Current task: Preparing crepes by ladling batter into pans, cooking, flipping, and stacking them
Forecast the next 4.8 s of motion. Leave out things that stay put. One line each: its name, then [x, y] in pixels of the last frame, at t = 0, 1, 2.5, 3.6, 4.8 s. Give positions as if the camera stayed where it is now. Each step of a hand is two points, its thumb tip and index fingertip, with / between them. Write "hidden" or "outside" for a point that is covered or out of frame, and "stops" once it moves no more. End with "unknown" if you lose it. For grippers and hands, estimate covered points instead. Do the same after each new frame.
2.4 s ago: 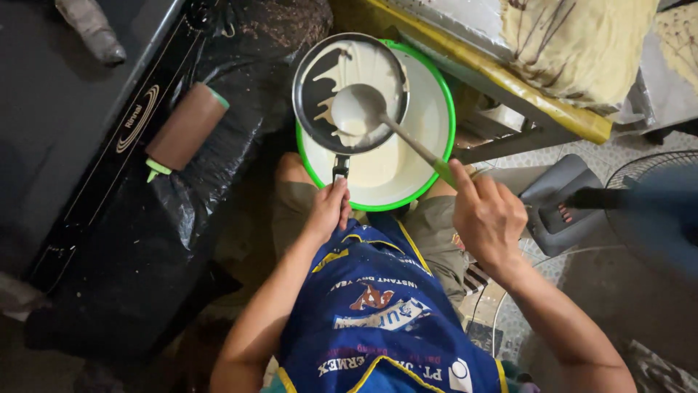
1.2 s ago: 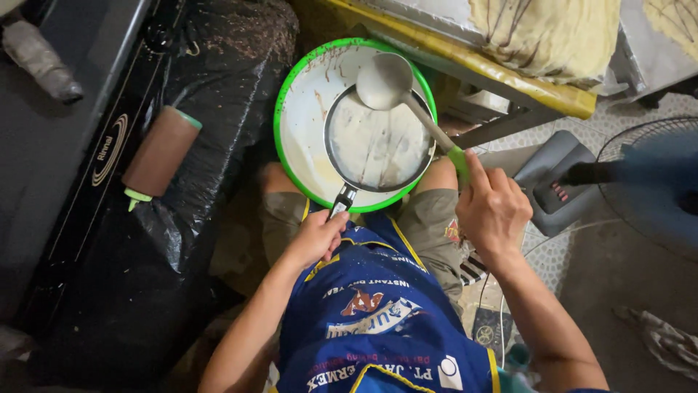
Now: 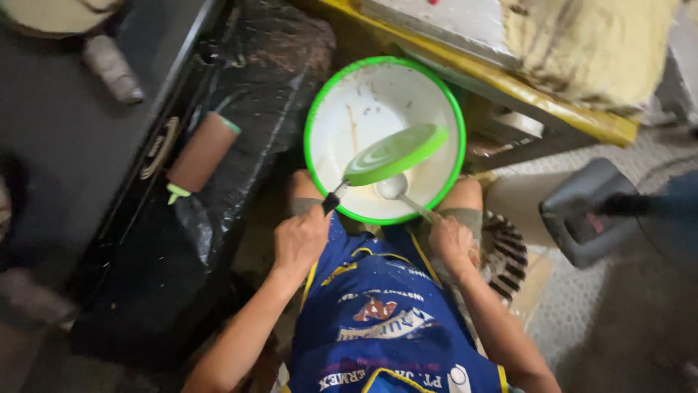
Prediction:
green frying pan with black handle: [395, 155] [248, 41] hidden hidden hidden
dark frying pan with wrapped handle: [60, 7] outside outside [116, 132] [394, 173]
squeeze bottle of chocolate sauce: [203, 154] [203, 154] [203, 154] hidden [458, 180]
crepe with chocolate zigzag: [57, 9] outside [537, 38] stops
left hand: [331, 213]/[316, 224] [265, 142]/[269, 161] [281, 249]/[293, 278] [262, 217]/[244, 213] [371, 247]/[365, 258]
right hand: [435, 226]/[431, 220] [54, 28]/[55, 43] [568, 81]/[585, 32] [248, 195]/[266, 202] [429, 200]/[448, 180]

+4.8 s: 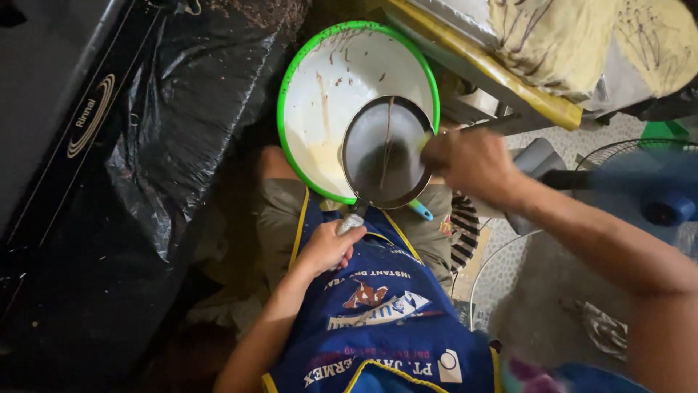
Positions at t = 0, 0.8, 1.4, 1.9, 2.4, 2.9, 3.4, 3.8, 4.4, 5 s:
dark frying pan with wrapped handle: [388, 152] outside [280, 114] [318, 121] [346, 107] [316, 94] [342, 80] [370, 136] [338, 131] [359, 129]
metal ladle with green handle: [412, 203] [412, 203] [385, 177] [408, 172] [432, 149] [424, 111] [428, 130] [433, 135] [404, 175] [441, 141]
squeeze bottle of chocolate sauce: [464, 162] [198, 106] [153, 119] stops
left hand: [363, 229]/[355, 240] [200, 255]/[180, 259] [286, 225]/[278, 234] [289, 211]/[269, 219] [315, 173]/[307, 183] [297, 160]/[303, 181] [346, 189]/[345, 195] [345, 174]/[339, 194] [316, 221]/[305, 229] [338, 205]/[334, 214]
right hand: [431, 182]/[448, 161] [177, 140]/[181, 140] [413, 194]/[413, 184] [436, 195]/[436, 188] [477, 184]/[470, 155] [463, 160]/[461, 127] [488, 191]/[480, 164] [467, 186]/[468, 162] [415, 202]/[414, 181] [463, 187]/[468, 167]

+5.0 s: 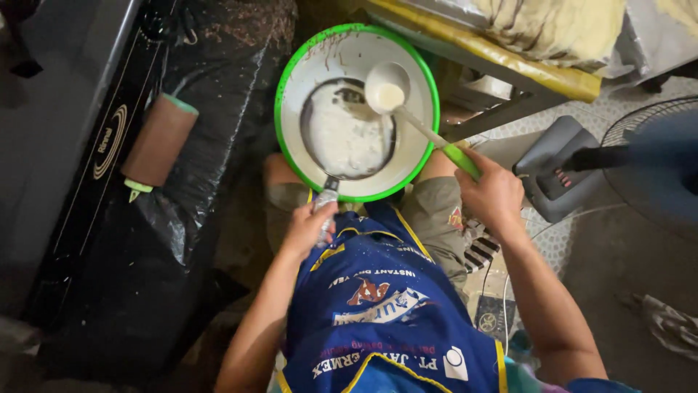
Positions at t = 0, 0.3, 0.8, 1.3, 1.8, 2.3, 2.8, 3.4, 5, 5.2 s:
dark frying pan with wrapped handle: [348, 128] [375, 124] [380, 114] [363, 97] [336, 105] [375, 134] [334, 107] [31, 131] hidden hidden
metal ladle with green handle: [423, 129] [429, 105] [394, 111] [390, 132] [421, 157] [389, 179] hidden hidden [393, 176] [393, 176]
left hand: [334, 204]/[334, 212] [363, 205]/[366, 212] [367, 207]/[365, 217] [346, 196]/[338, 209] [322, 188]/[305, 197] [305, 190]/[306, 196] [315, 185]/[314, 193] [153, 250]/[158, 245] [246, 218]/[251, 222] [322, 194]/[304, 172]
right hand: [459, 174]/[464, 154] [460, 163]/[469, 133] [437, 170]/[440, 137] [448, 189]/[448, 163] [442, 194]/[445, 179] [416, 200]/[413, 185] [272, 209]/[262, 191] outside [571, 12]/outside [558, 2]/outside

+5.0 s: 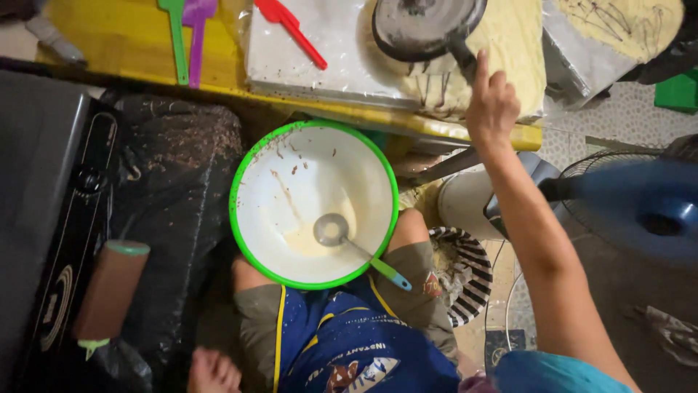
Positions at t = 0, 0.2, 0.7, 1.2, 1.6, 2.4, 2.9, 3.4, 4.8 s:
dark frying pan with thick wrapped handle: [428, 15] [381, 24] [306, 20] [149, 29] outside outside outside outside [346, 247]
squeeze bottle of chocolate sauce: [111, 293] [111, 293] [111, 293] [111, 293] [111, 293] [111, 293] [111, 293] [111, 293] [423, 314]
crepe with chocolate zigzag: [434, 79] [401, 65] [366, 38] [325, 8] [329, 21] [406, 24] [437, 60] stops
left hand: [218, 344]/[224, 346] [288, 310]/[268, 287] [324, 295]/[322, 278] [301, 131]/[288, 132] [301, 6]/outside outside [401, 58]/[383, 49] outside [340, 334]/[334, 351]
right hand: [489, 91]/[485, 52] [474, 90]/[467, 34] [374, 78]/[363, 48] [282, 109]/[287, 151] outside outside [443, 89]/[456, 58] [225, 297]/[193, 278] [387, 318]/[407, 283]

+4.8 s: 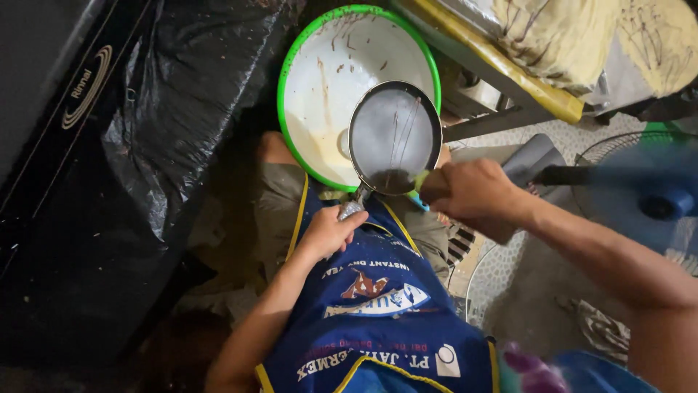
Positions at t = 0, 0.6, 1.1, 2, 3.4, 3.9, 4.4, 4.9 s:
dark frying pan with thick wrapped handle: [395, 138] [91, 98] [113, 103] [330, 106] [352, 67] [390, 119] [400, 113] [392, 131]
metal ladle with green handle: [412, 196] [412, 196] [371, 166] [409, 161] [410, 126] [421, 118] [459, 107] [390, 177]
squeeze bottle of chocolate sauce: [467, 202] [312, 74] [259, 82] [159, 96] stops
left hand: [365, 216]/[353, 231] [223, 234]/[231, 247] [225, 247]/[216, 229] [290, 185]/[267, 194] [343, 162]/[344, 178] [346, 183]/[334, 197] [346, 192]/[341, 204] [306, 191]/[299, 181]
right hand: [428, 201]/[451, 179] [278, 99]/[289, 69] [369, 179]/[369, 168] [446, 186]/[441, 176] [462, 188]/[456, 153] [452, 176]/[454, 151] [477, 176]/[487, 147] [413, 201]/[410, 189]

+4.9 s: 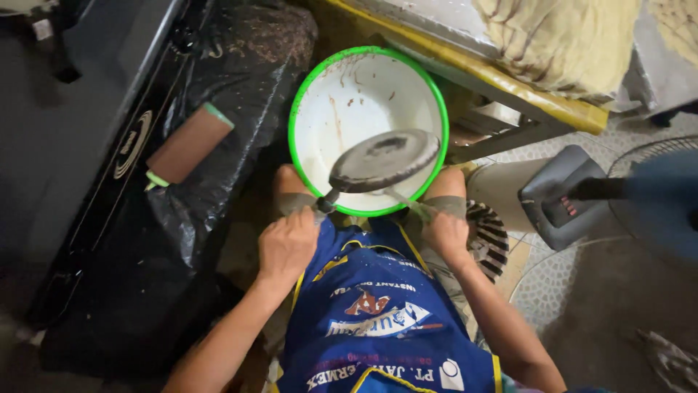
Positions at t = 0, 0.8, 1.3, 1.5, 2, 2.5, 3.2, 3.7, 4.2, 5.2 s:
green frying pan with black handle: hidden outside outside outside [511, 46] outside outside outside [243, 160] [374, 157]
dark frying pan with thick wrapped handle: [384, 160] [341, 131] outside outside outside outside outside hidden hidden hidden
squeeze bottle of chocolate sauce: [190, 145] [190, 145] [190, 145] [190, 145] [190, 145] [190, 145] [190, 145] [188, 151] [355, 114] [455, 192]
crepe with thin chocolate zigzag: hidden outside outside outside [511, 45] [509, 32] [507, 14] stops
left hand: [311, 219]/[305, 210] [337, 202]/[338, 229] [104, 51]/[132, 69] [79, 31]/[108, 51] [111, 105]/[94, 138] [336, 222]/[321, 226] [373, 156]/[343, 120] [156, 307]/[176, 312] [264, 258]/[270, 272] [350, 228]/[349, 247]
right hand: [427, 223]/[423, 211] [141, 72]/[154, 92] outside outside/[288, 7] [515, 151]/[499, 137] [545, 86]/[567, 51] [377, 111]/[379, 137] [203, 189]/[160, 143] [336, 147]/[340, 91] [421, 206]/[437, 164]

